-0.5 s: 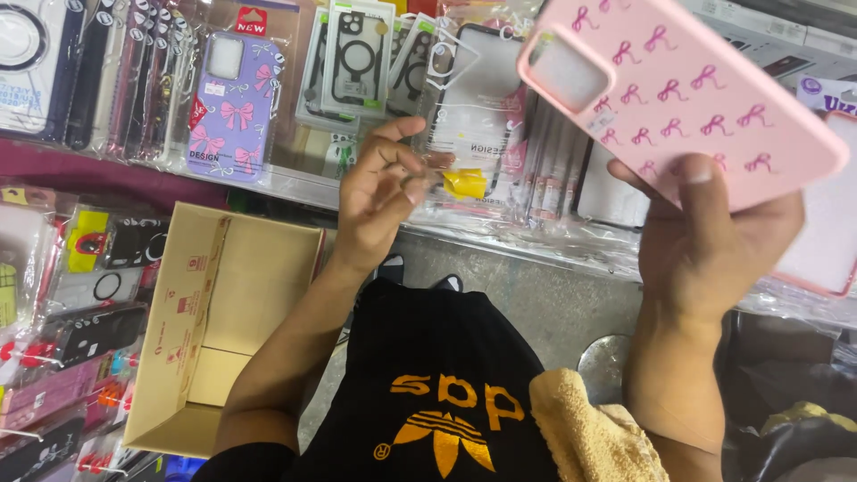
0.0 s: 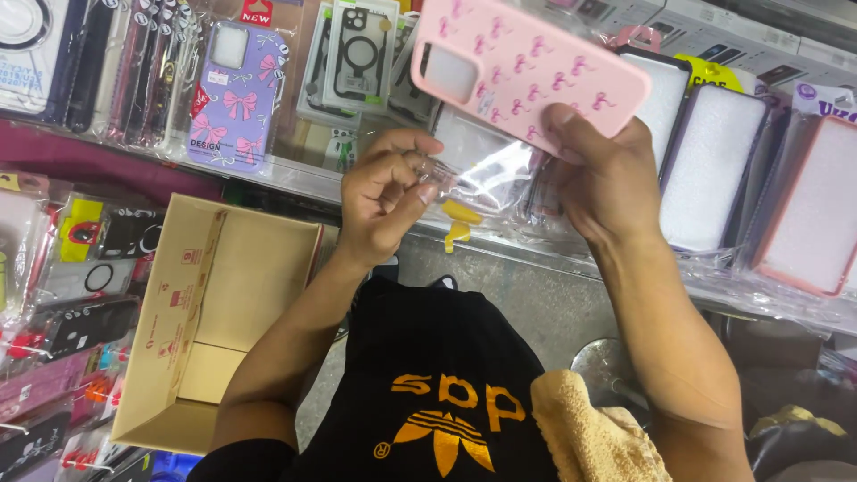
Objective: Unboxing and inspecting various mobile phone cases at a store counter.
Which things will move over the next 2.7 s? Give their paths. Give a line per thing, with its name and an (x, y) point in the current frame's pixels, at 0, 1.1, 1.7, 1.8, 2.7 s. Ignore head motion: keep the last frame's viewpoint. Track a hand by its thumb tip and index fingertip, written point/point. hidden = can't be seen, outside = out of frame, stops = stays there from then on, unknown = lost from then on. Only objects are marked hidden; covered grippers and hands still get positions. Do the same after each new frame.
pink phone case with bow pattern: (529, 74) (582, 62) (713, 39) (721, 40) (594, 68)
clear plastic packaging sleeve: (493, 150) (508, 149) (568, 104) (572, 104) (523, 164)
left hand: (425, 188)/(412, 197) (446, 199)/(435, 126) (443, 210)/(453, 164) (435, 212)/(449, 167) (484, 179)/(576, 108)
right hand: (561, 113)/(560, 88) (611, 97)/(601, 66) (722, 66)/(694, 47) (734, 61)/(702, 71) (639, 109)/(632, 89)

